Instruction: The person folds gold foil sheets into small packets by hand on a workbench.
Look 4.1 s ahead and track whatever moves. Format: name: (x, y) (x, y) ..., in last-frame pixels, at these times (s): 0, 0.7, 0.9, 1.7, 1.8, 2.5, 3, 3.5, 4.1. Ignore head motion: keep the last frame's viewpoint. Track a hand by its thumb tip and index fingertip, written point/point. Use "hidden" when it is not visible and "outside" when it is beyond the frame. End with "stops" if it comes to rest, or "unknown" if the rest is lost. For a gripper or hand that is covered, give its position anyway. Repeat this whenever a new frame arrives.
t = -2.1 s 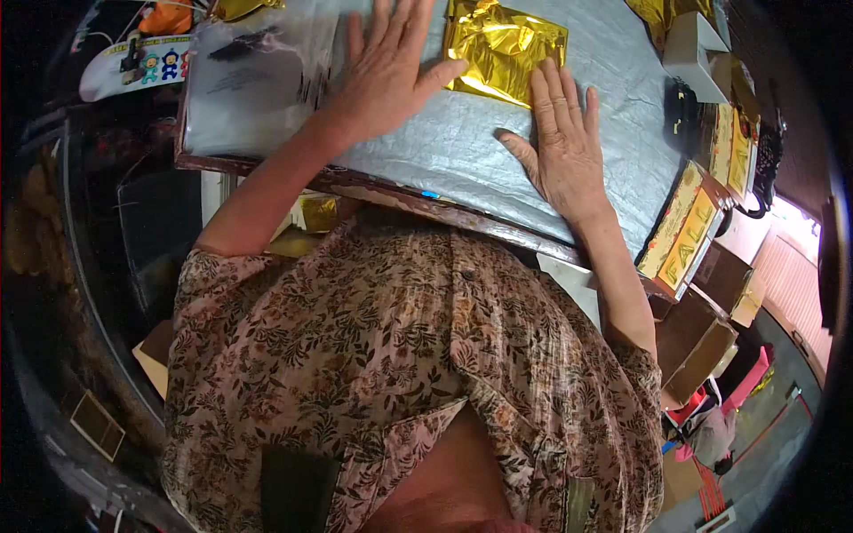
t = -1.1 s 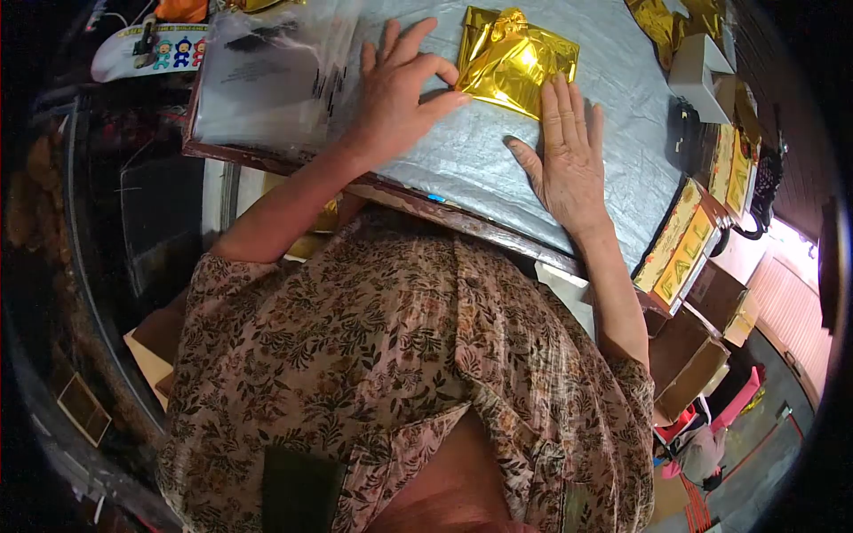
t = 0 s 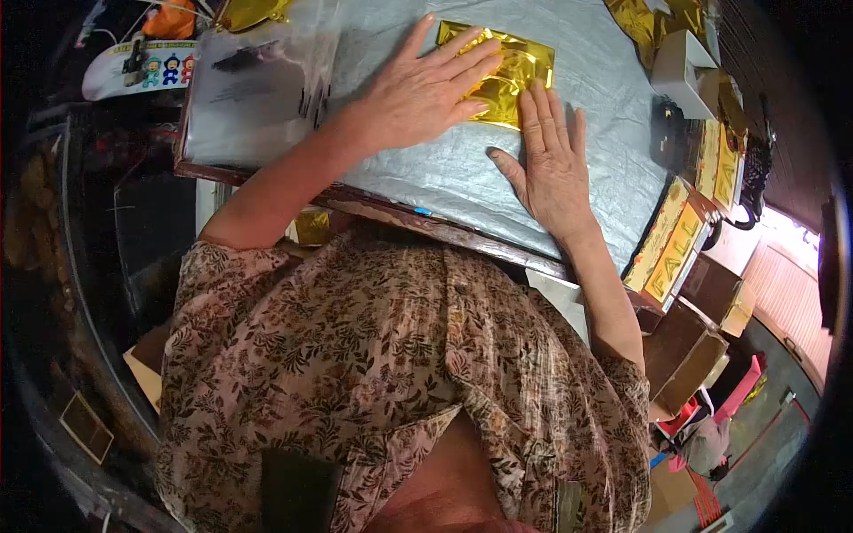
folded gold foil sheet: (494, 75) (494, 75) (496, 76) (532, 101) (517, 123) (493, 145) (504, 98) (523, 78) (522, 82)
left hand: (480, 104)/(501, 59) (467, 123)/(498, 59) (445, 117)/(471, 90) (418, 26)/(469, 16) (469, 74)/(513, 58) (476, 129)/(491, 101) (466, 67)/(483, 55) (496, 100)/(512, 96) (501, 109)/(508, 100)
right hand: (493, 153)/(528, 91) (504, 130)/(506, 89) (504, 131)/(506, 89) (576, 128)/(557, 128) (569, 141)/(548, 140) (565, 130)/(548, 137) (553, 117)/(544, 128) (572, 97)/(556, 100) (567, 103)/(553, 103)

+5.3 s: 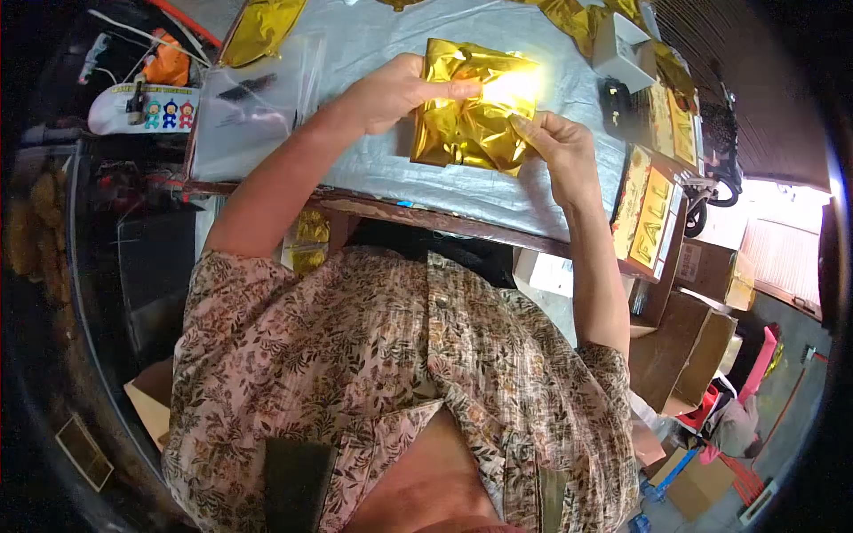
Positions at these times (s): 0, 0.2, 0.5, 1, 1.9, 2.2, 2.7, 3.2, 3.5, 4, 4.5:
folded gold foil sheet: (476, 107) (476, 112) (476, 111) (471, 109) (469, 117) (459, 121) (456, 120) (458, 122) (463, 122) stops
left hand: (475, 91)/(474, 92) (451, 69)/(443, 65) (481, 138)/(506, 98) (480, 117)/(487, 91) (467, 78)/(457, 76) (475, 79)/(460, 77) (461, 140)/(464, 106) (472, 143)/(477, 91) (472, 138)/(488, 104) (470, 152)/(478, 119) (465, 148)/(478, 120)
right hand: (517, 122)/(517, 137) (510, 114)/(517, 137) (505, 115)/(509, 133) (502, 130)/(500, 99) (507, 122)/(499, 91) (490, 114)/(481, 82) (485, 116)/(481, 86) (484, 118)/(481, 88) (492, 124)/(484, 94) (474, 91)/(473, 79) (465, 87)/(468, 89)

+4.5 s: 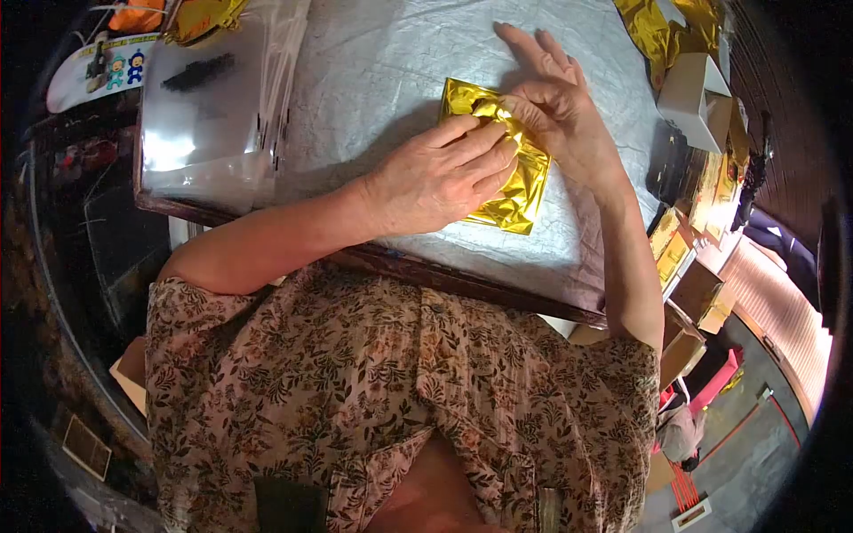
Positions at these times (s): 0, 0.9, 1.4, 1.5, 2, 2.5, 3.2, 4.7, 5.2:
folded gold foil sheet: (493, 155) (492, 155) (493, 157) (496, 158) (494, 157) (500, 158) (496, 162) (538, 162) (544, 159)
left hand: (482, 190)/(507, 158) (497, 190)/(510, 149) (496, 182)/(508, 143) (502, 180)/(513, 141) (514, 179)/(516, 139) (512, 178)/(520, 132) (522, 132)/(548, 85) (589, 84)/(545, 102) (563, 109)/(572, 94)
right hand: (501, 106)/(504, 106) (517, 114)/(526, 100) (541, 138)/(559, 112) (541, 138)/(560, 113) (543, 132)/(550, 98) (537, 123)/(547, 104) (513, 186)/(533, 153) (581, 186)/(579, 173) (589, 189)/(589, 173)

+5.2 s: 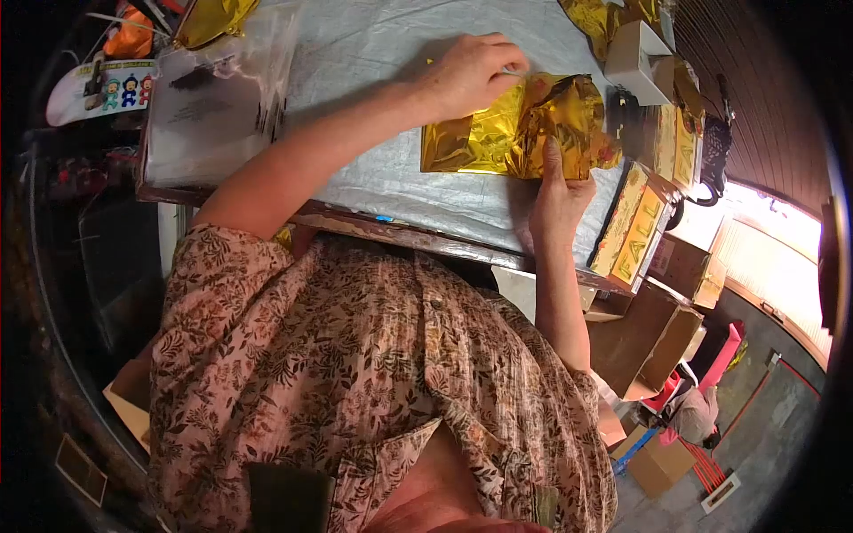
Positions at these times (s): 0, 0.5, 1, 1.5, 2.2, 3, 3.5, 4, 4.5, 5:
left hand: (515, 79)/(521, 66) (531, 97)/(534, 74) (532, 101)/(535, 79) (535, 103)/(534, 80) (526, 96)/(531, 89) (533, 95)/(544, 84) (502, 109)/(539, 93) (504, 115)/(534, 95) stops
right hand: (549, 142)/(548, 131) (549, 139)/(552, 128) (576, 112)/(586, 88) (547, 96)/(546, 85) (556, 115)/(547, 96) (559, 116)/(548, 98) (557, 117)/(546, 96) (568, 110)/(574, 91) (592, 126)/(587, 133) (584, 141)/(572, 121)

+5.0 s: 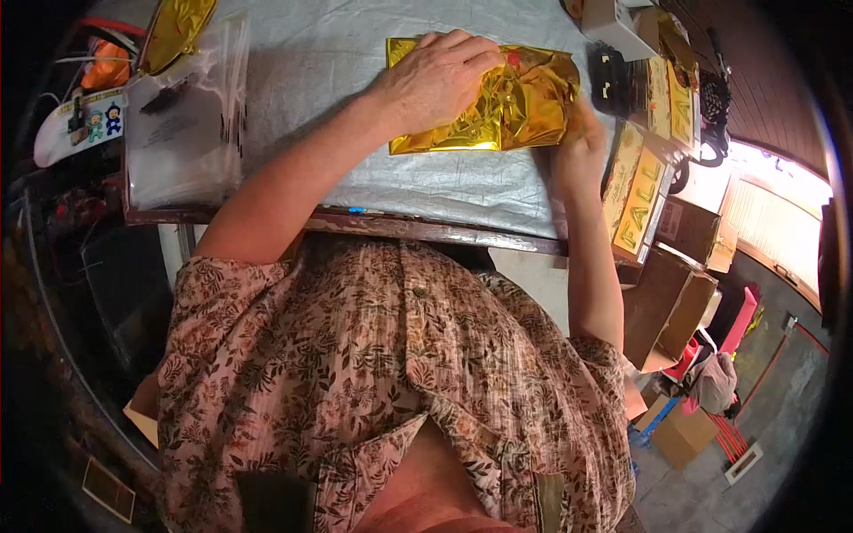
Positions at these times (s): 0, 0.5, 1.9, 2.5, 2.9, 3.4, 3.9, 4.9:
folded gold foil sheet: (482, 97) (483, 95) (443, 94) (438, 95) (433, 99) (433, 98) (443, 95) (441, 92)
left hand: (474, 80)/(497, 61) (474, 80)/(494, 61) (444, 15)/outside (432, 107)/(454, 72) (423, 123)/(431, 95) (403, 121)/(402, 82) (424, 70)/(432, 33) (463, 64)/(464, 30)
right hand: (564, 102)/(549, 83) (523, 107)/(526, 84) (479, 95)/(484, 55) (454, 114)/(481, 56) (436, 135)/(482, 60) (419, 152)/(485, 67) (486, 104)/(497, 88) (497, 78)/(504, 75)

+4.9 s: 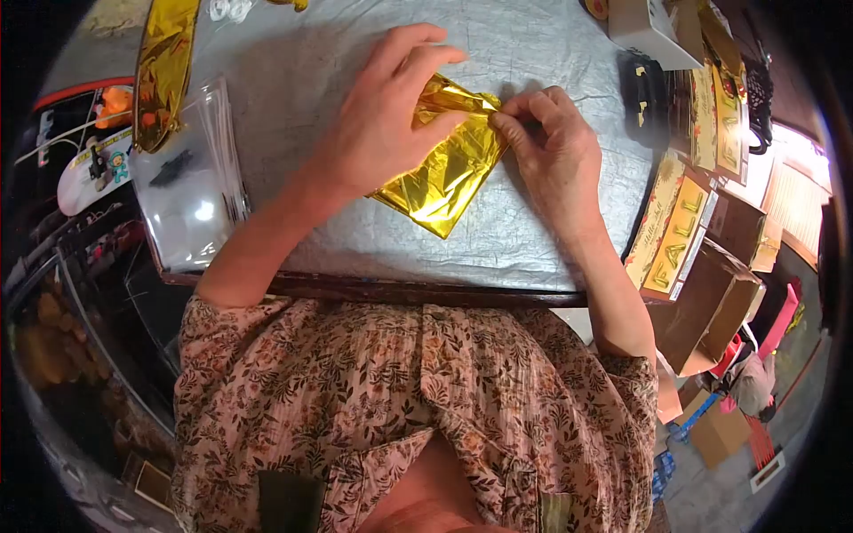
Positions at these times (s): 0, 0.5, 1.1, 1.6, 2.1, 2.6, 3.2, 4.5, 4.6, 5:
folded gold foil sheet: (439, 153) (431, 131) (432, 153) (420, 195) (420, 188) (419, 185) (422, 165) (431, 153) stops
left hand: (459, 118)/(453, 76) (411, 189)/(394, 129) (418, 211)/(356, 100) (350, 217)/(390, 197) (424, 228)/(456, 205) (466, 261)/(465, 228) (452, 227)/(443, 209) (432, 198)/(413, 185) (430, 222)/(419, 208) (420, 224)/(417, 214)
right hand: (506, 120)/(515, 115) (509, 140)/(520, 136) (512, 195)/(513, 160) (530, 200)/(511, 177) (506, 185)/(480, 181) (505, 188)/(487, 186) (489, 204)/(488, 189) (480, 189)/(486, 185) (481, 187)/(485, 181) (480, 190)/(477, 179)

